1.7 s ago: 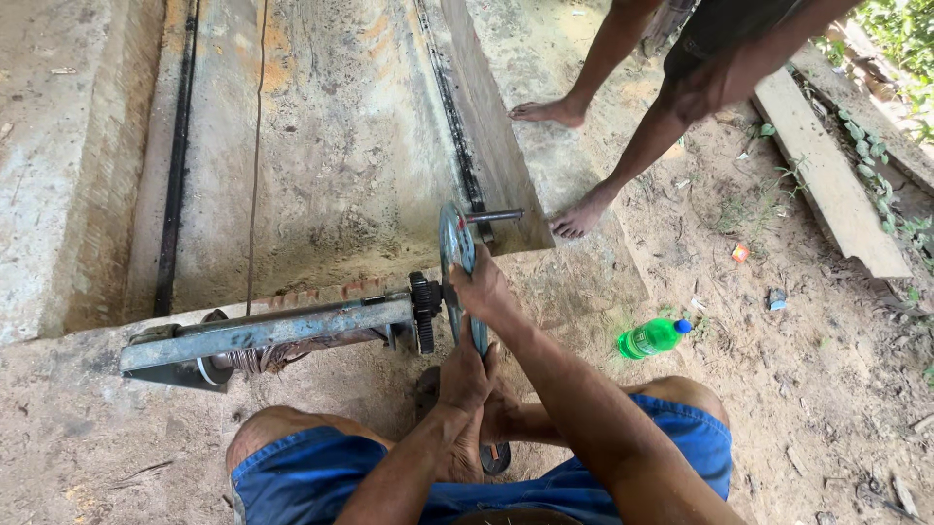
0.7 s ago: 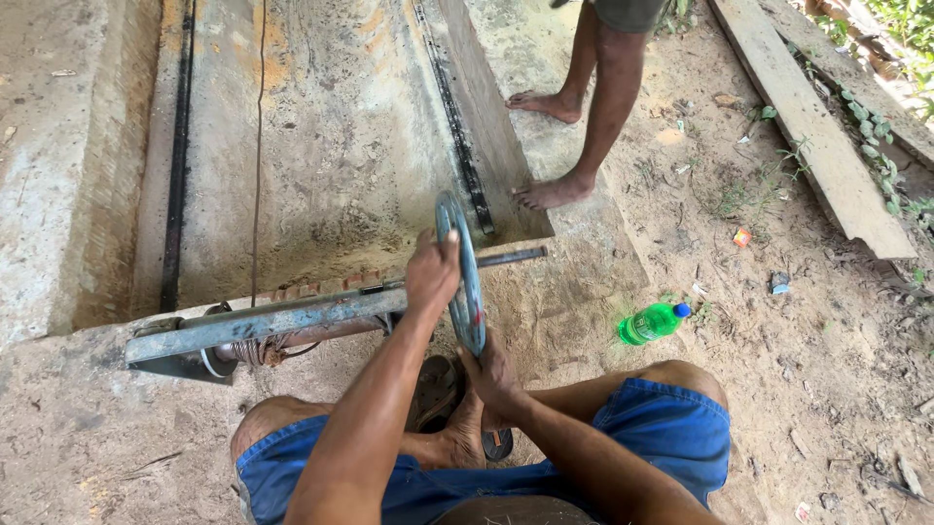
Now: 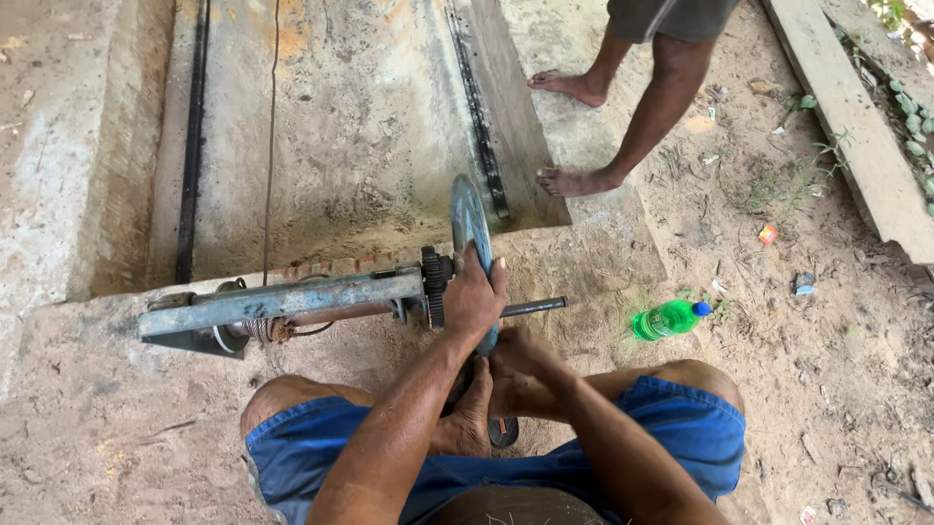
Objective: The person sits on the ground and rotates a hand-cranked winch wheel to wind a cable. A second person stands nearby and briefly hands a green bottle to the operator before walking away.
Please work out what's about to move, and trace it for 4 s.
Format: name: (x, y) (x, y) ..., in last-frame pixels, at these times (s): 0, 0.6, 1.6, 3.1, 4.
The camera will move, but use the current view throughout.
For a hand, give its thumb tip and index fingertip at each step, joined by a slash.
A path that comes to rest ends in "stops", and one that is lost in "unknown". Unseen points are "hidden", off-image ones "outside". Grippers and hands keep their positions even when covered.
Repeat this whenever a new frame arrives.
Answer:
left hand: (499, 264)/(470, 243) (497, 317)/(475, 289) (440, 278)/(443, 277) (510, 351)/(480, 316) (477, 245)/(466, 244)
right hand: (490, 351)/(488, 344) (480, 223)/(480, 224) (465, 343)/(474, 345) (466, 231)/(472, 229) (481, 311)/(502, 273)

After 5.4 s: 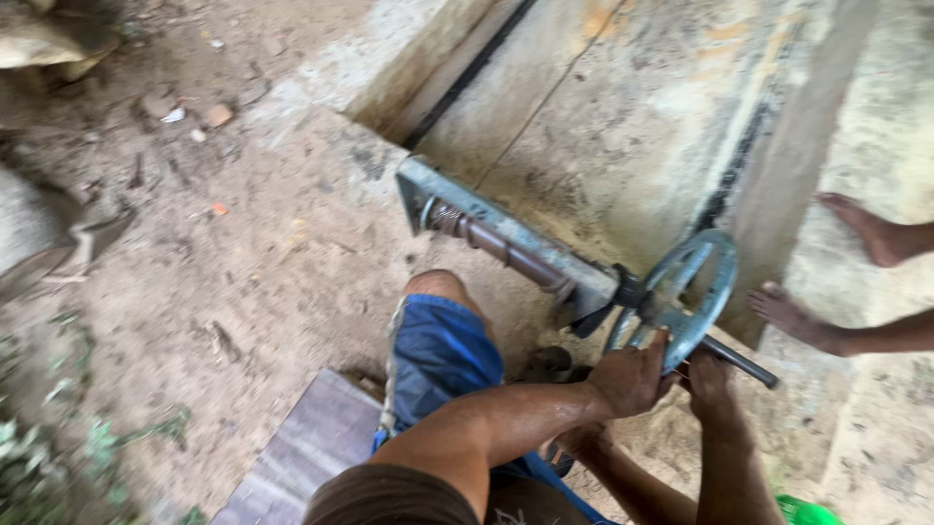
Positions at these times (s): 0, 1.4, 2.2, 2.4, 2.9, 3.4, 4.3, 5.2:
blue metal winch handwheel: (673, 306) (644, 302) (652, 302) (651, 303) (649, 301) (643, 300) (652, 304) (659, 303)
left hand: (675, 378)/(660, 328) (716, 244)/(689, 244) (688, 314)/(666, 272) (670, 338)/(655, 299) (645, 374)/(636, 327) (586, 372)/(590, 361) (710, 270)/(680, 255) (647, 381)/(640, 341)
right hand: (678, 336)/(672, 331) (581, 363)/(583, 356) (699, 310)/(683, 312) (727, 263)/(703, 276) (673, 274)/(666, 282) (650, 299)/(663, 305) (594, 368)/(609, 357) (696, 270)/(698, 288)

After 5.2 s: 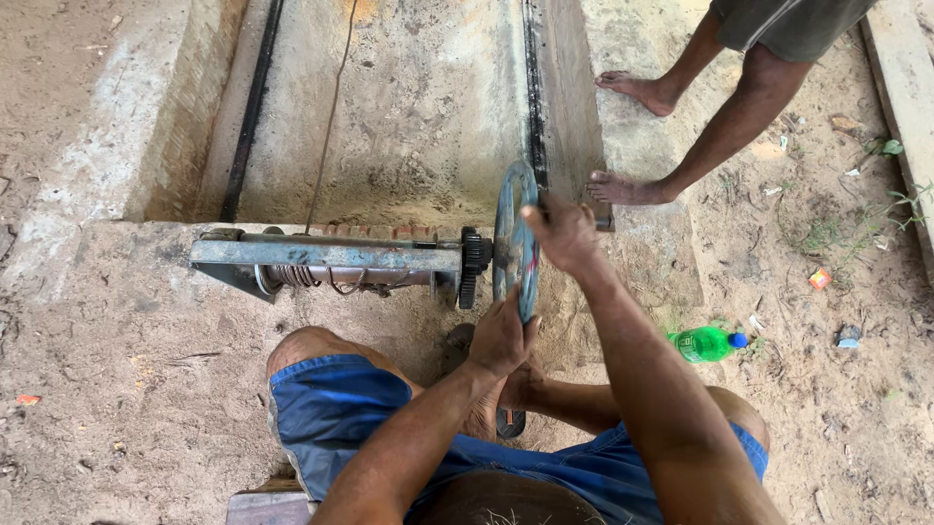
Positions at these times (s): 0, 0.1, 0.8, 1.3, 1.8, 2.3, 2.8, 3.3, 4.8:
left hand: (538, 318)/(518, 287) (534, 327)/(520, 299) (520, 200)/(499, 193) (534, 292)/(512, 263) (484, 312)/(488, 307) (541, 214)/(517, 227) (535, 288)/(507, 264) (504, 348)/(512, 314) (534, 317)/(512, 277)
right hand: (527, 206)/(539, 219) (517, 226)/(536, 234) (501, 346)/(505, 312) (536, 226)/(540, 228) (505, 267)/(509, 270) (515, 349)/(511, 305) (546, 228)/(540, 223) (541, 208)/(551, 230) (539, 207)/(528, 217)

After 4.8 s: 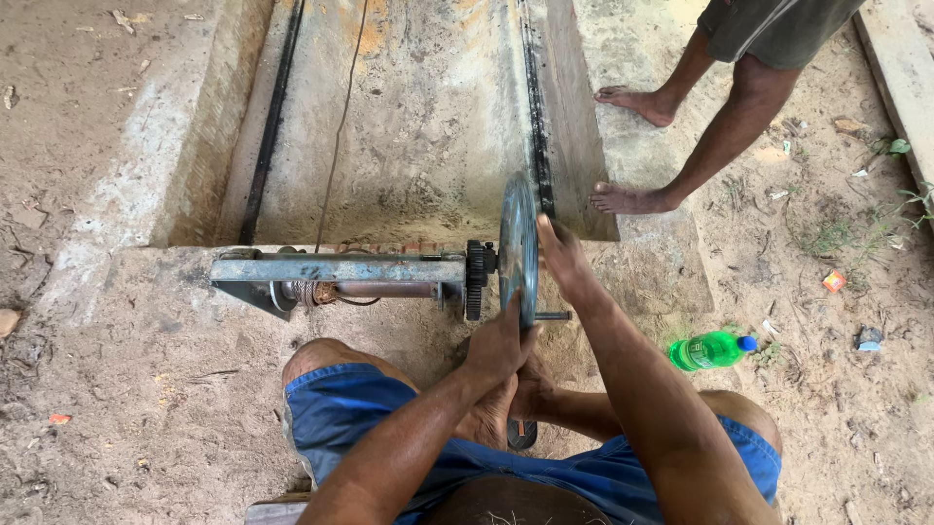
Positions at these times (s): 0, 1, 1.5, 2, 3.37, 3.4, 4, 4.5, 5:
left hand: (540, 328)/(517, 289) (529, 212)/(508, 212) (540, 277)/(520, 263) (537, 338)/(527, 322) (542, 305)/(525, 292) (540, 312)/(524, 298) (500, 313)/(500, 304) (521, 195)/(508, 197) (538, 214)/(522, 222)
right hand: (542, 220)/(533, 230) (504, 332)/(510, 332) (532, 289)/(537, 295) (514, 221)/(508, 234) (615, 272)/(609, 273) (617, 262)/(612, 264) (508, 265)/(524, 259) (506, 306)/(522, 294) (501, 363)/(507, 341)

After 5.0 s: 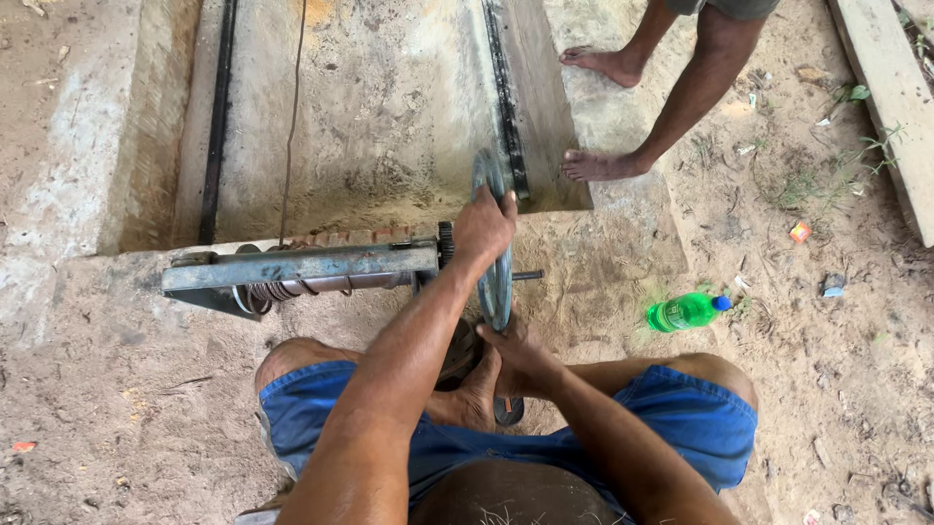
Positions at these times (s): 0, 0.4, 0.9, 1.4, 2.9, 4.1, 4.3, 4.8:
left hand: (509, 195)/(494, 203) (518, 258)/(493, 234) (513, 328)/(497, 313) (467, 242)/(465, 238) (492, 324)/(487, 312) (510, 242)/(481, 231) (516, 283)/(494, 272) (476, 315)/(474, 305)
right hand: (484, 350)/(489, 328) (529, 227)/(518, 235) (484, 238)/(491, 250) (481, 331)/(489, 305) (479, 256)/(495, 243) (507, 275)/(513, 284) (512, 197)/(507, 197) (488, 253)/(504, 231)

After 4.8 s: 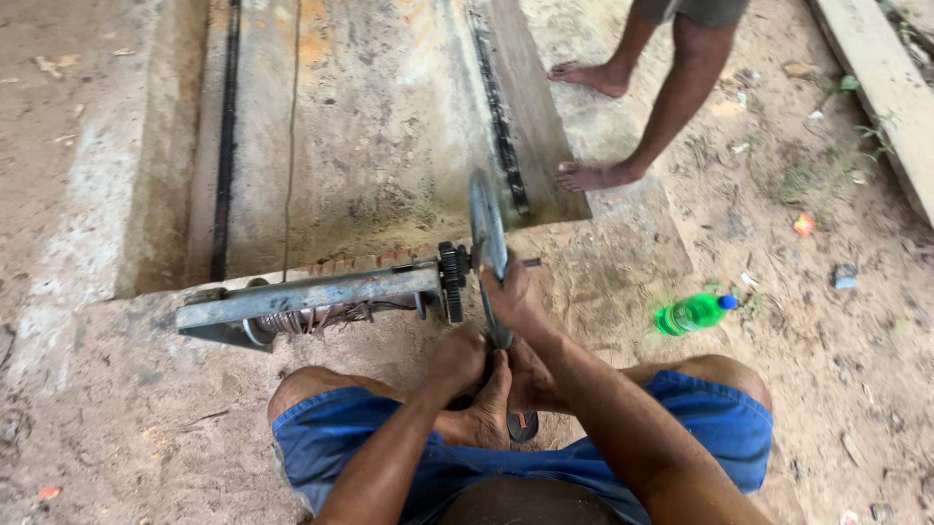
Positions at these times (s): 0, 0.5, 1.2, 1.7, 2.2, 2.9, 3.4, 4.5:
left hand: (480, 330)/(478, 320) (479, 194)/(463, 193) (511, 286)/(486, 268) (512, 341)/(495, 312) (463, 270)/(457, 258) (504, 249)/(478, 241) (519, 319)/(492, 293) (494, 203)/(477, 214)
right hand: (485, 268)/(500, 245) (483, 308)/(491, 302) (510, 301)/(515, 305) (476, 237)/(478, 256) (489, 321)/(497, 315) (492, 345)/(505, 332) (501, 249)/(506, 258) (482, 342)/(501, 319)

